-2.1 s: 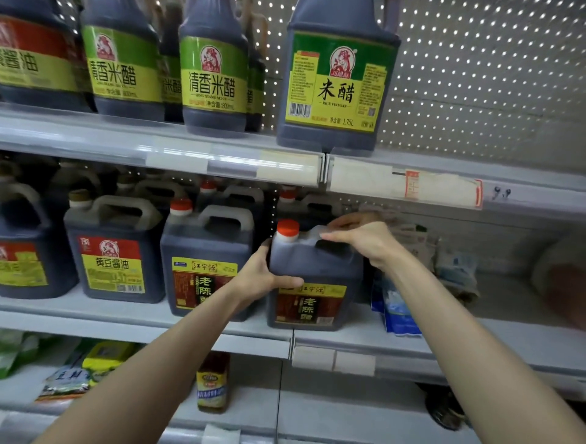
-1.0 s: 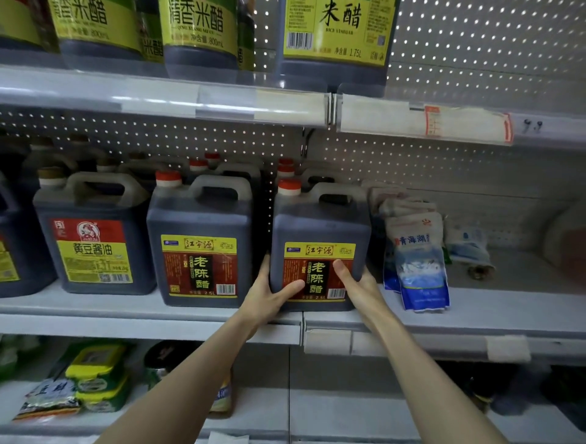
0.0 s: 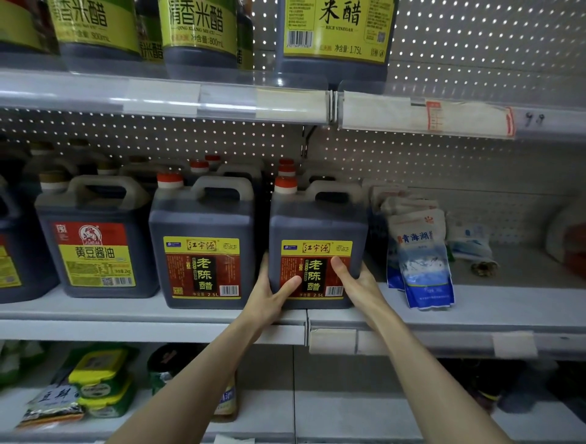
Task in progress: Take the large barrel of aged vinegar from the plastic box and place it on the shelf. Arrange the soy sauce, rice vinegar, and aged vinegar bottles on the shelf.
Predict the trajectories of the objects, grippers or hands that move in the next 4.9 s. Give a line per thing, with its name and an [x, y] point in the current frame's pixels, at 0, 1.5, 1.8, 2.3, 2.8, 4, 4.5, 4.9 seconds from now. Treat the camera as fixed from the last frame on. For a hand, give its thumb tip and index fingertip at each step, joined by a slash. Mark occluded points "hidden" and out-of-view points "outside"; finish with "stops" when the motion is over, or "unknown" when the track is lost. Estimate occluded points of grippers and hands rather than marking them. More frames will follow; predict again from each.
large aged vinegar jug with red cap: [317, 247] [288, 217] [288, 217] [288, 217] hidden hidden hidden hidden
left hand: [299, 276]/[283, 251] [266, 233]/[249, 207] [101, 94]/[110, 72] unknown
right hand: [331, 256]/[336, 249] [330, 207]/[361, 189] [225, 76]/[267, 74] unknown

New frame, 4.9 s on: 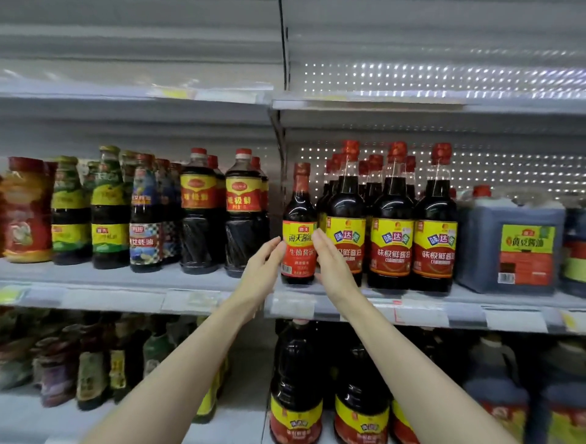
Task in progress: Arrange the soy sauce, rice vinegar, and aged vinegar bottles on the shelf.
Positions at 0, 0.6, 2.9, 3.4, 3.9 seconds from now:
left hand: [284, 239]/[283, 232] [284, 231]/[304, 234] unknown
right hand: [309, 230]/[310, 223] [310, 227]/[300, 231] unknown

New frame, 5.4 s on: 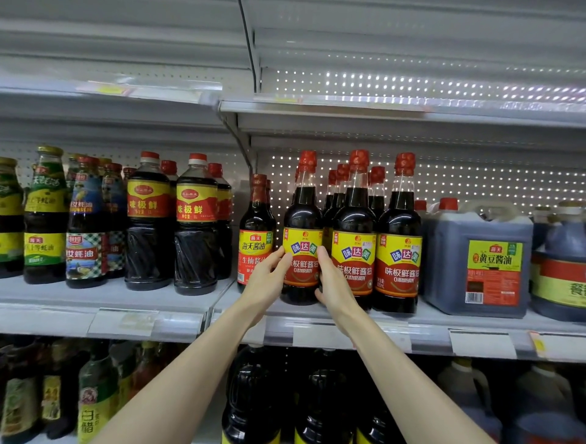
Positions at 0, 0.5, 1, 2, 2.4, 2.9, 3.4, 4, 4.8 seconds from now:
left hand: [291, 252]/[289, 243] [292, 246]/[293, 244] [291, 243]/[295, 244] [290, 241]/[298, 243] [290, 242]/[297, 245] [293, 243]/[303, 247] [349, 255]/[342, 241] [348, 252]/[365, 255] [342, 249]/[350, 248]
right hand: [316, 246]/[303, 246] [312, 243]/[308, 243] [310, 240]/[304, 241] [307, 237]/[306, 237] [307, 235]/[307, 238] [321, 248]/[313, 242] [381, 266]/[382, 245] [369, 265]/[368, 246] [359, 261]/[362, 244]

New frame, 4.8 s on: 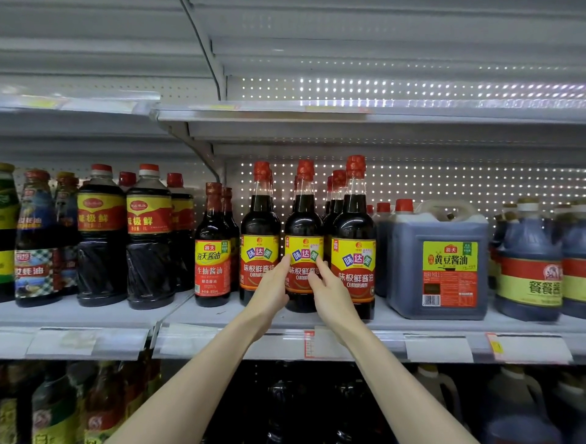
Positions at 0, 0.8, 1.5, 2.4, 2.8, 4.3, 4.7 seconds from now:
left hand: [292, 255]/[302, 255] [288, 251]/[295, 251] [287, 252]/[295, 251] [347, 274]/[331, 256] [352, 289]/[332, 268] [347, 281]/[327, 269] [347, 280]/[328, 270]
right hand: [311, 267]/[318, 249] [310, 262]/[314, 253] [309, 261]/[313, 252] [378, 269]/[381, 254] [368, 266]/[372, 249] [367, 264]/[371, 254] [365, 263]/[369, 255]

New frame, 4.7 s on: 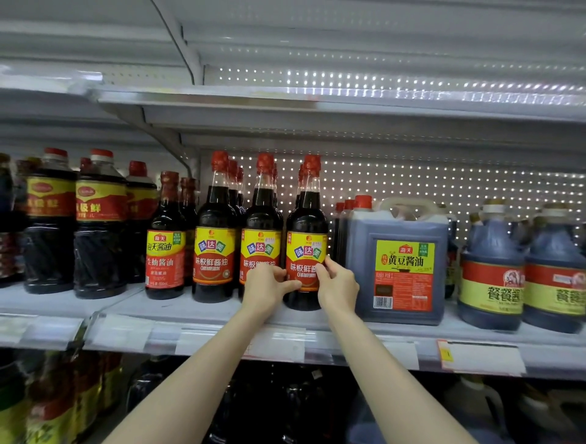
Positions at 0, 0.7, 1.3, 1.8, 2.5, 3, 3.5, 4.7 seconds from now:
square soy sauce jug with red cap: [399, 264] [399, 264] [399, 264] [399, 264] [398, 265] [394, 265] [388, 263] [383, 260]
left hand: [301, 278]/[285, 267] [299, 275]/[289, 268] [300, 275]/[291, 269] [322, 262]/[309, 255] [393, 284]/[352, 250] [384, 286]/[356, 247] [377, 283]/[348, 246] [374, 280]/[344, 246]
right hand: [320, 261]/[329, 253] [319, 259]/[326, 251] [317, 261]/[326, 252] [354, 261]/[352, 254] [433, 272]/[448, 249] [423, 273]/[434, 246] [415, 271]/[424, 245] [412, 269]/[420, 243]

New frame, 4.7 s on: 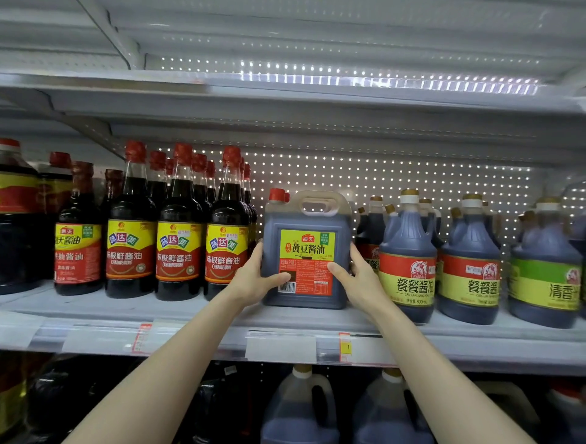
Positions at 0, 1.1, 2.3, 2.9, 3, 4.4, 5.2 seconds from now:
round soy sauce jug with gold cap: [407, 261] [407, 261] [407, 261] [407, 261] [407, 261] [406, 261] [396, 257]
left hand: [290, 273]/[269, 239] [288, 271]/[267, 240] [289, 273]/[266, 241] [290, 272]/[265, 242] [290, 272]/[264, 241] [418, 294]/[389, 259] [408, 286]/[382, 259]
right hand: [329, 261]/[344, 236] [329, 260]/[347, 239] [330, 261]/[343, 239] [329, 259]/[344, 240] [329, 259]/[345, 241] [429, 262]/[429, 239] [413, 258]/[416, 239]

